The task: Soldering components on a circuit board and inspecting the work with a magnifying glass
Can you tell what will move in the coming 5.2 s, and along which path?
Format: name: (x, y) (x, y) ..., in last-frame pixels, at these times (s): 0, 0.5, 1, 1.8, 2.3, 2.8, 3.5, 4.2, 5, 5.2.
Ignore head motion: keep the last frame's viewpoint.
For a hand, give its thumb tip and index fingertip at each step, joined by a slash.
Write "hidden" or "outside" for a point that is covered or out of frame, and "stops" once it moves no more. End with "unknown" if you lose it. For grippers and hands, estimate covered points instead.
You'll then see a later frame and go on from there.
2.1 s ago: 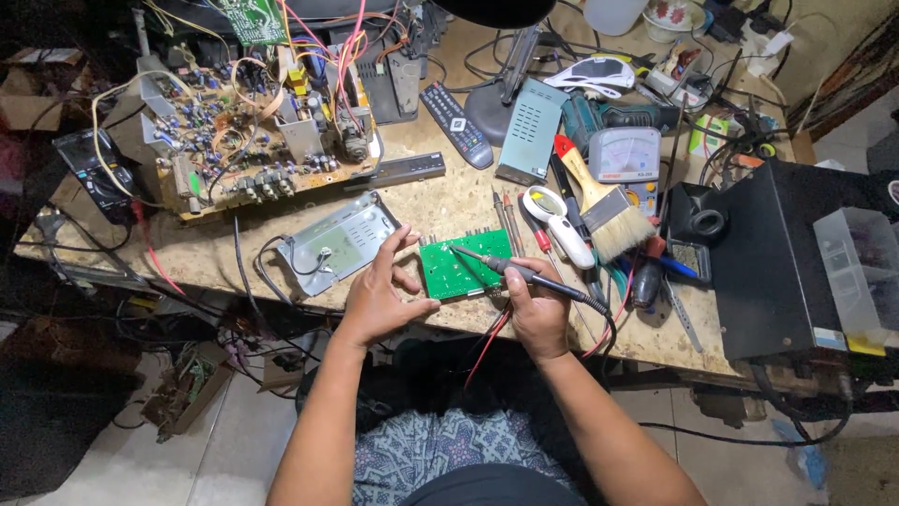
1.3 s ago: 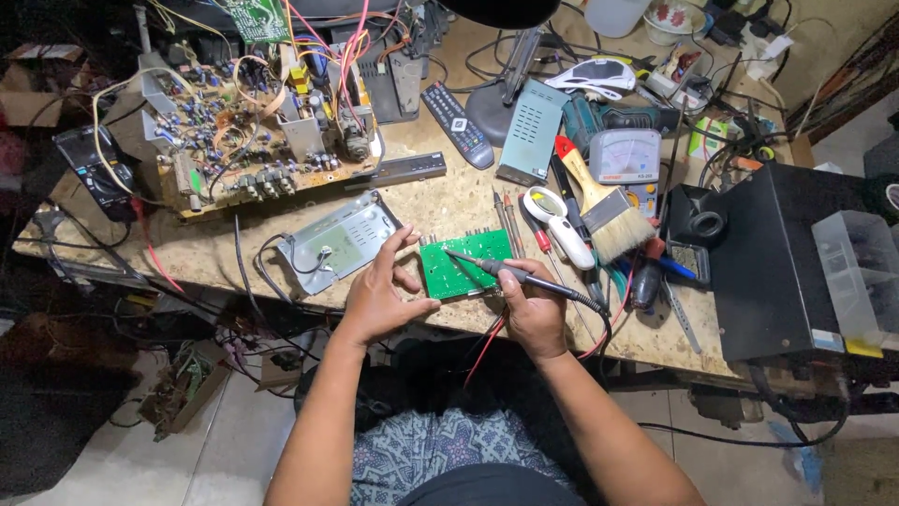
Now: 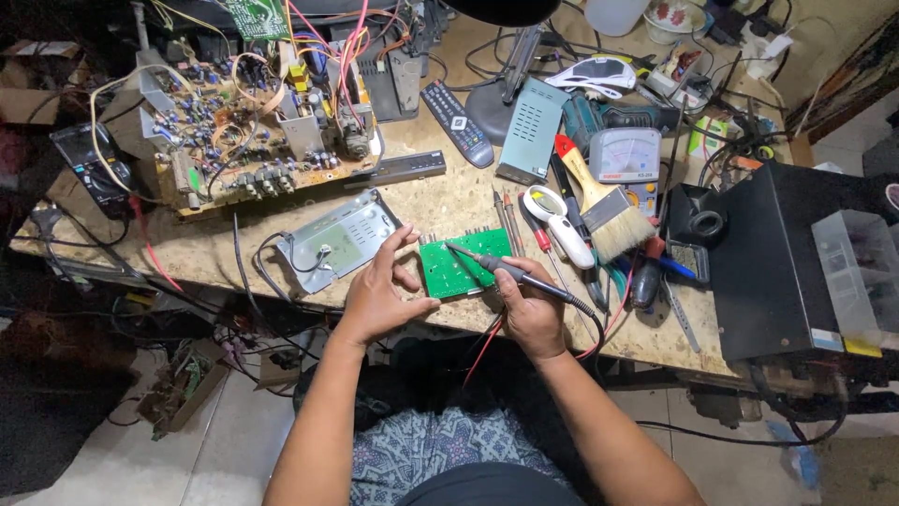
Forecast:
soldering iron: (511, 271) (509, 276) (511, 276) (507, 278) (520, 237) (497, 190) stops
right hand: (499, 269)/(505, 258) (497, 275)/(508, 263) (498, 275)/(507, 265) (499, 277)/(507, 272) (506, 231)/(507, 240) (489, 187)/(489, 198) stops

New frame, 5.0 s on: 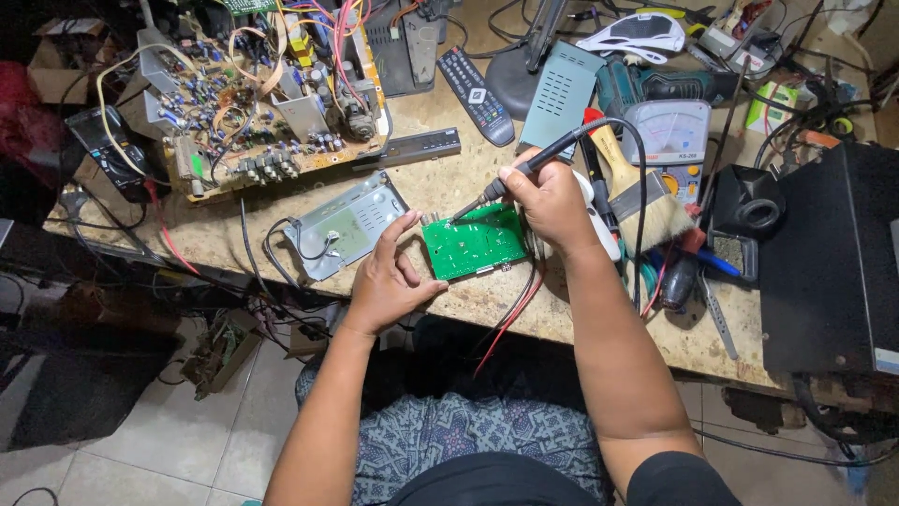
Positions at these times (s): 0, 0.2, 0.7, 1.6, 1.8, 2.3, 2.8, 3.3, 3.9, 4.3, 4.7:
soldering iron: (514, 174) (512, 174) (512, 176) (522, 257) (517, 274) (510, 274) (499, 291) stops
right hand: (501, 171)/(504, 178) (501, 170)/(504, 178) (500, 172)/(503, 179) (515, 259)/(522, 241) (509, 275)/(515, 261) (498, 274)/(502, 260) (480, 286)/(483, 272) stops

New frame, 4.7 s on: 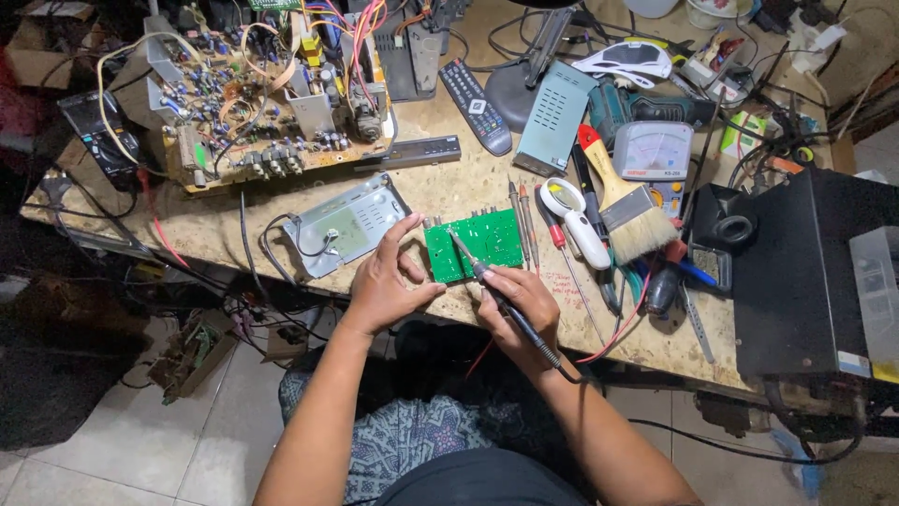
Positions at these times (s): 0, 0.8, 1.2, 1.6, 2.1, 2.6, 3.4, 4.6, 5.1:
soldering iron: (499, 292) (505, 288) (504, 289) (508, 284) (514, 274) stops
right hand: (483, 289)/(484, 276) (490, 287)/(500, 268) (485, 286)/(496, 271) (497, 287)/(509, 276) (509, 274)/(514, 264) stops

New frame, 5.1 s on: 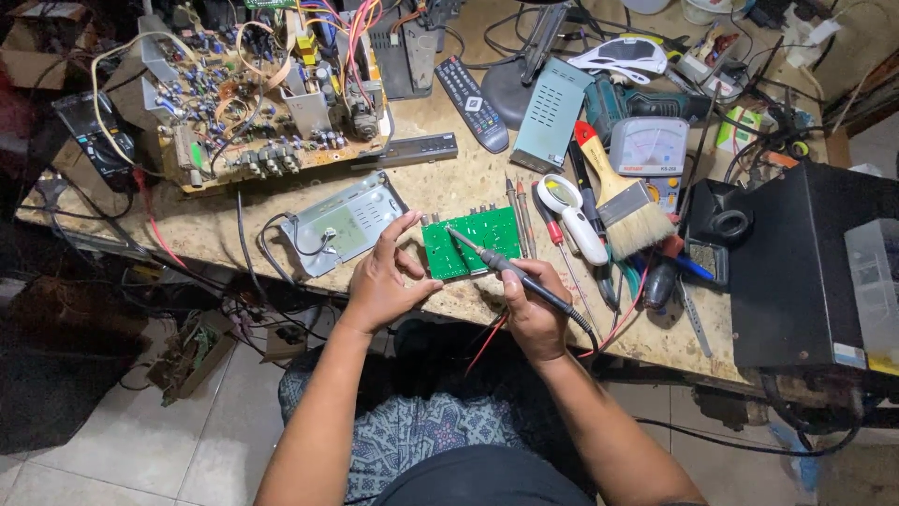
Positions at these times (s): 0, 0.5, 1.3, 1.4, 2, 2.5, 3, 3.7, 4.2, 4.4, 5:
soldering iron: (514, 273) (514, 272) (512, 272) (513, 271) (531, 267) (532, 265) (515, 277) (505, 284) (514, 269) stops
right hand: (507, 271)/(513, 263) (509, 271)/(513, 263) (510, 270)/(514, 264) (512, 271)/(516, 264) (528, 266)/(535, 255) (527, 265)/(534, 253) (505, 276)/(516, 264) (492, 280)/(497, 271) (512, 270)/(518, 262) (515, 268)/(520, 259) (517, 264)/(521, 255)

